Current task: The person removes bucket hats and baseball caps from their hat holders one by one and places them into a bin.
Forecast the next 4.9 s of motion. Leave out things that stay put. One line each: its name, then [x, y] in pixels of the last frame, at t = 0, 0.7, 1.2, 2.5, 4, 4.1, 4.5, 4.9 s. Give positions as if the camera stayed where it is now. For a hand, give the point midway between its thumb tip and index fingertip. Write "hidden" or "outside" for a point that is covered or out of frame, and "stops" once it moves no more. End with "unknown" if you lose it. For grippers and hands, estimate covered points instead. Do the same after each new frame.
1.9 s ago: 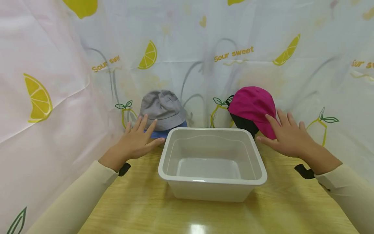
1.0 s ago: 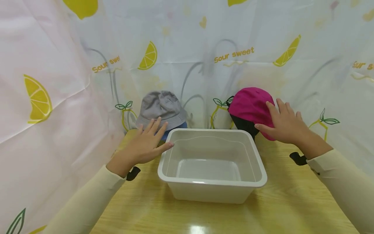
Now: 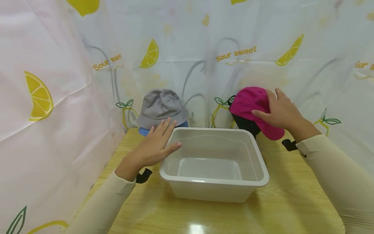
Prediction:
magenta baseball cap: [255, 108] [255, 108] [255, 108] [254, 108] [256, 104] [256, 104] [258, 98] [262, 89]
right hand: [258, 100] [256, 96] [255, 95] [251, 94] [259, 89] [260, 88] [267, 81] [273, 72]

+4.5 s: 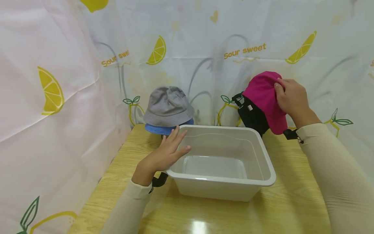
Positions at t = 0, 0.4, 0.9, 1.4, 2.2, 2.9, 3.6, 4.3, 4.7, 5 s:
magenta baseball cap: [266, 97] [271, 88] [275, 78] [263, 83] [238, 111] [227, 135] [213, 159] [207, 166] stops
right hand: [276, 79] [284, 70] [291, 61] [277, 63] [244, 90] [223, 115] [206, 145] [198, 157] [199, 163] [200, 166]

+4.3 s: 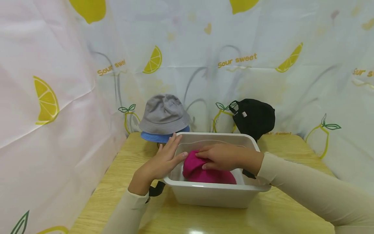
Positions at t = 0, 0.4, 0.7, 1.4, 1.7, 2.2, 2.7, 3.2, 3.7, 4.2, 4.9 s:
right hand: [195, 163] [196, 169] [197, 172] [193, 180] [192, 181] [194, 183] [197, 185] [194, 179] [192, 167] [193, 153] [214, 125]

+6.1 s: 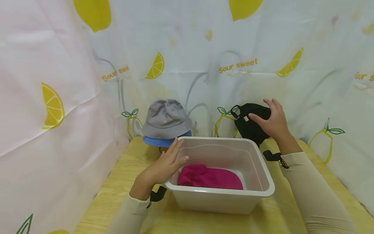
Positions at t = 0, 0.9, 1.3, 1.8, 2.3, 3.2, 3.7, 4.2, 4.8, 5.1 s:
black baseball cap with white letter logo: [254, 122] [252, 121] [252, 121] [253, 121] [254, 119] [261, 107] [263, 102] [259, 103] [252, 103] [247, 106]
right hand: [255, 107] [258, 112] [259, 113] [260, 113] [261, 109] [267, 94] [266, 89] unknown

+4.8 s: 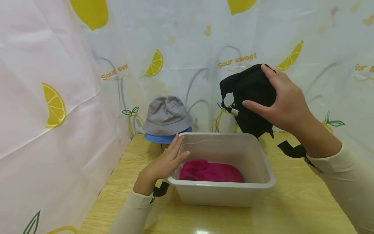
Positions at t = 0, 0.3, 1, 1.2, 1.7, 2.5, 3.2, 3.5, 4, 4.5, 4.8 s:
black baseball cap with white letter logo: [250, 96] [244, 100] [229, 120] [226, 126] [222, 137] [216, 155] [214, 163] [213, 164] [212, 165] [212, 168] [211, 170]
right hand: [250, 86] [245, 89] [223, 110] [220, 116] [217, 129] [213, 152] [209, 159] [205, 160] [204, 165] [199, 169] [196, 172]

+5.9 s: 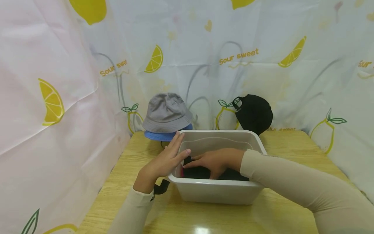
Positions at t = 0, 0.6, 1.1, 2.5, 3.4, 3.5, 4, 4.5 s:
right hand: [192, 176] [192, 178] [191, 182] [192, 173] [197, 154] [199, 152] [207, 139] [218, 122]

